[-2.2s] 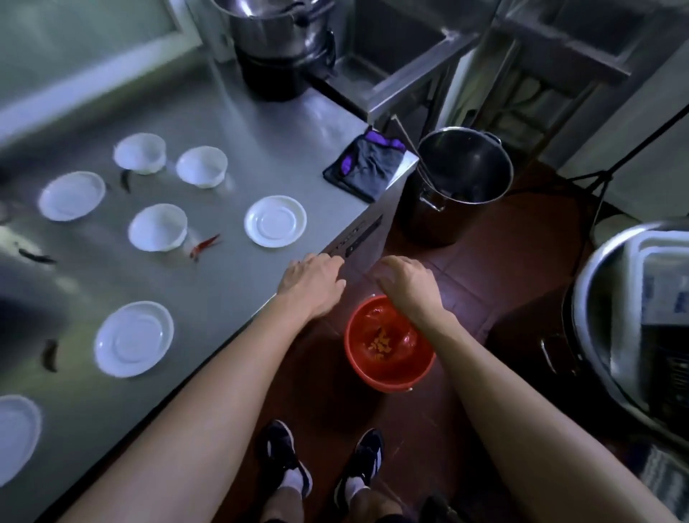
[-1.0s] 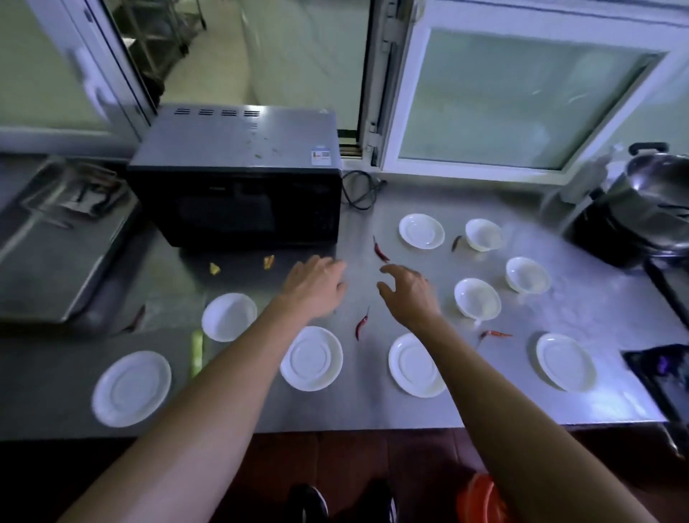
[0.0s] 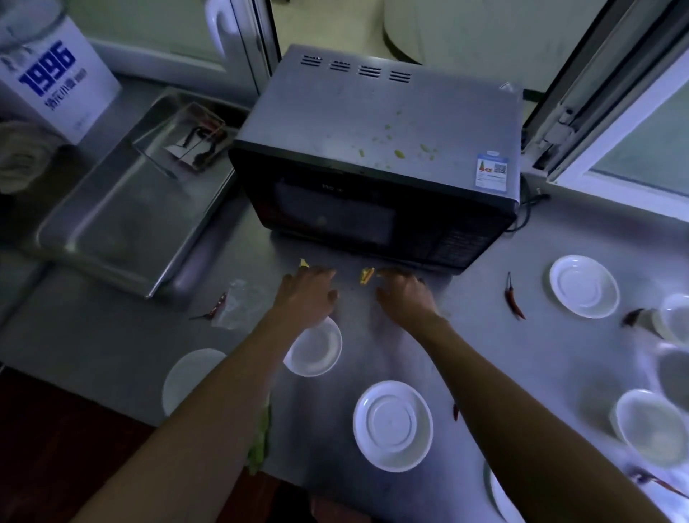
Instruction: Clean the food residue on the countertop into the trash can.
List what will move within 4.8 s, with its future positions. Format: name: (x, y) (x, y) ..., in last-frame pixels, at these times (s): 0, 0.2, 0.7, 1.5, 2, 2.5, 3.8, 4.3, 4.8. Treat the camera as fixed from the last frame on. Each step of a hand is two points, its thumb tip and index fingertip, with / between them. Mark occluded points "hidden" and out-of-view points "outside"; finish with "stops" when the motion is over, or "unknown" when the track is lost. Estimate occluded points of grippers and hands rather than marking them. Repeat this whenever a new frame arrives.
small yellow food scrap: (304, 263) (304, 265) (307, 270) (312, 269) (357, 285) (483, 414) outside outside outside
yellow-orange food scrap: (367, 275) (367, 275) (361, 275) (365, 277) (403, 302) (546, 452) outside outside outside
left hand: (333, 289)/(332, 267) (318, 275)/(318, 262) (300, 271)/(305, 265) (305, 267)/(309, 266) (351, 279)/(356, 280) (487, 413)/(489, 410) outside outside outside
right hand: (381, 290)/(376, 273) (367, 281)/(364, 267) (362, 275)/(360, 271) (364, 278)/(364, 272) (403, 305)/(403, 293) (544, 457)/(545, 446) outside outside outside

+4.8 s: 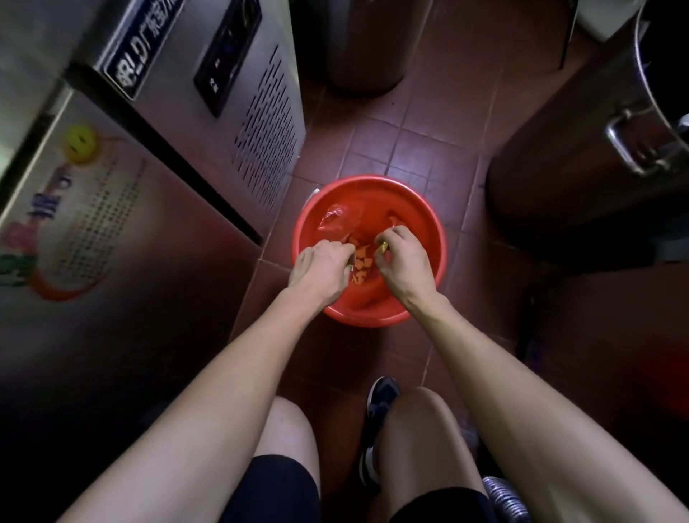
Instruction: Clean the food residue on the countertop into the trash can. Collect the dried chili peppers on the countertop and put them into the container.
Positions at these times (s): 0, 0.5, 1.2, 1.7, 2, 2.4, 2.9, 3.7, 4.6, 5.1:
left hand: (348, 263)/(349, 260) (346, 266)/(344, 253) (338, 204)/(316, 169) unknown
right hand: (382, 253)/(379, 245) (377, 256)/(376, 240) (429, 190)/(414, 169) unknown

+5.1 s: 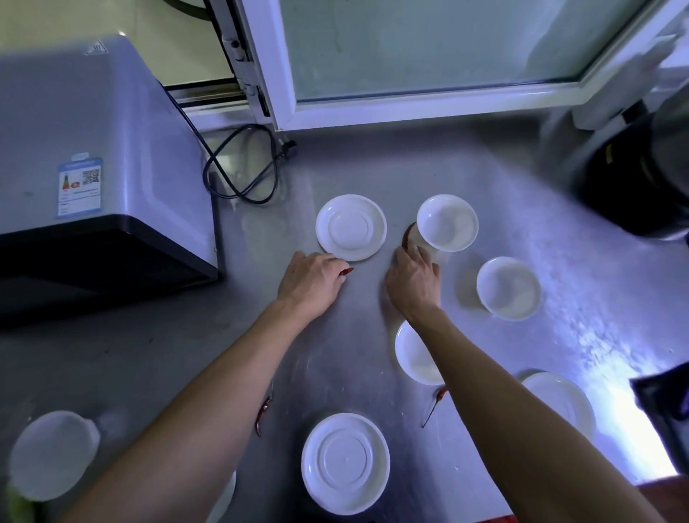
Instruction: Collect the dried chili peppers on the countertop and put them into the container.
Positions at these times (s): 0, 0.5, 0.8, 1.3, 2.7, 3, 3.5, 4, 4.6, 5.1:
dried red chili pepper: (344, 272) (352, 273) (348, 271) (343, 272) (253, 294) (150, 346) outside outside outside outside
dried red chili pepper: (407, 235) (408, 237) (391, 241) (390, 240) (299, 258) (203, 313) outside outside outside outside
left hand: (342, 269)/(343, 267) (349, 271)/(348, 268) (345, 271)/(345, 268) (340, 274)/(341, 266) (244, 300)/(250, 295) (135, 357)/(141, 344) outside outside outside outside
right hand: (402, 270)/(398, 258) (405, 257)/(401, 258) (397, 255)/(402, 258) (388, 249)/(396, 248) (310, 267)/(308, 261) (208, 324)/(206, 315) outside outside outside outside

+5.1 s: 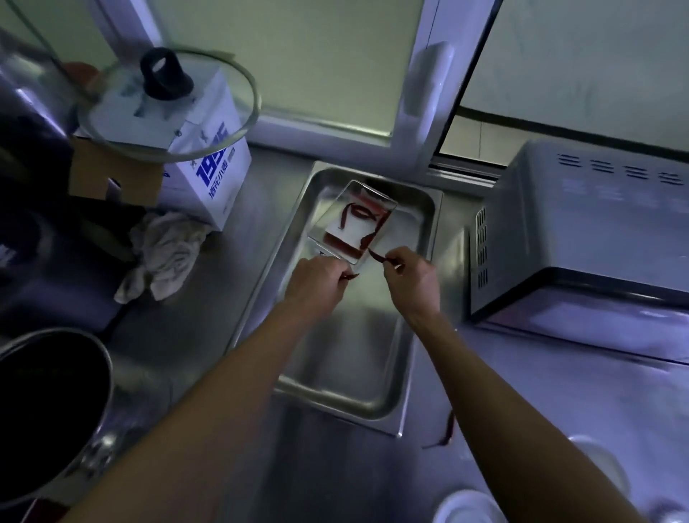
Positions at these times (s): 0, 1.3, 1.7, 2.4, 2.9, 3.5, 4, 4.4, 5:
dried red chili pepper: (349, 276) (355, 241) (355, 242) hidden hidden hidden hidden hidden hidden
dried red chili pepper: (380, 258) (368, 206) (364, 208) hidden hidden hidden hidden hidden hidden
left hand: (346, 274)/(350, 271) (350, 234)/(356, 235) (346, 236)/(353, 235) (384, 285)/(385, 271) (476, 407)/(470, 387) (452, 449)/(451, 436) (447, 446)/(444, 442) (451, 446)/(445, 440) (445, 450)/(441, 445)
right hand: (390, 265)/(387, 258) (371, 211)/(370, 207) (374, 217)/(375, 208) (427, 287)/(425, 276) (531, 423)/(522, 403) (509, 471)/(501, 451) (513, 460)/(502, 441) (519, 463)/(505, 444) (535, 469)/(522, 450)

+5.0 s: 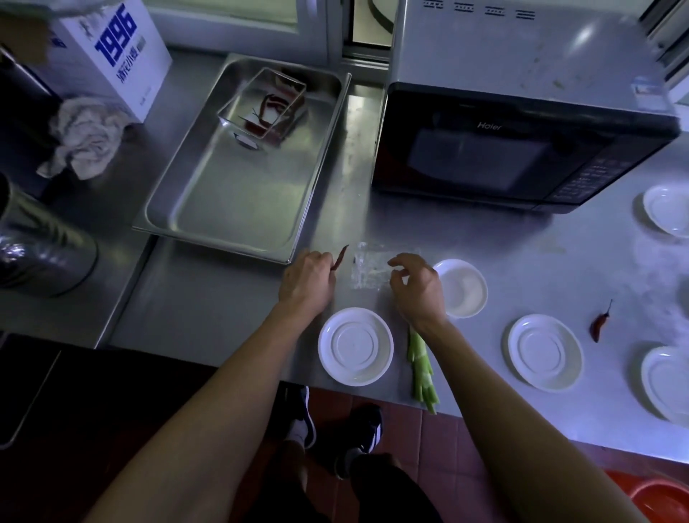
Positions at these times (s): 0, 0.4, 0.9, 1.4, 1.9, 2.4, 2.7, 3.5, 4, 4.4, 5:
dried red chili pepper: (339, 258) (377, 262) (477, 298) (584, 318) (594, 302) (578, 284) (569, 269) (426, 260) (279, 258) (245, 194) (236, 125)
dried red chili pepper: (599, 326) (599, 326) (599, 326) (599, 326) (599, 326) (591, 309) (593, 286) (488, 256) (344, 238) (301, 176) (283, 119)
left hand: (329, 271)/(327, 269) (366, 272)/(366, 268) (464, 303)/(464, 301) (573, 318)/(569, 319) (587, 301)/(582, 301) (570, 284)/(566, 284) (558, 271)/(554, 272) (415, 266)/(414, 264) (268, 268)/(270, 263) (237, 201)/(237, 197) (228, 130)/(232, 131)
right hand: (400, 275)/(392, 264) (440, 281)/(432, 269) (537, 351)/(535, 336) (615, 365)/(617, 353) (625, 328)/(620, 322) (606, 319)/(601, 313) (605, 298)/(598, 287) (493, 263)/(487, 256) (349, 248)/(346, 239) (307, 186)/(302, 177) (287, 123)/(284, 116)

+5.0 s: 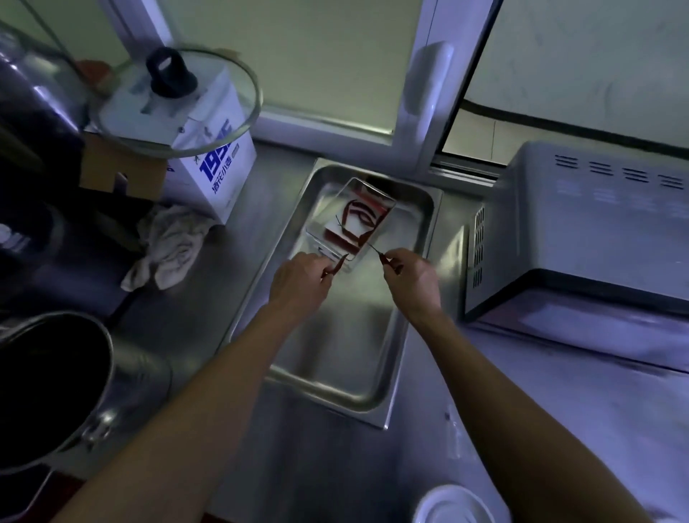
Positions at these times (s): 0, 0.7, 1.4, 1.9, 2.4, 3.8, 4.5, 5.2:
dried red chili pepper: (337, 265) (349, 223) (349, 231) hidden hidden hidden hidden hidden
dried red chili pepper: (386, 260) (375, 208) (364, 213) hidden hidden hidden hidden hidden
left hand: (329, 271)/(331, 269) (340, 221)/(341, 221) (336, 230)/(337, 228) (356, 253)/(357, 245) (417, 319)/(416, 306) outside outside outside
right hand: (392, 266)/(387, 256) (370, 210)/(367, 204) (366, 216)/(364, 209) (387, 256)/(394, 244) (453, 340)/(453, 330) outside outside outside

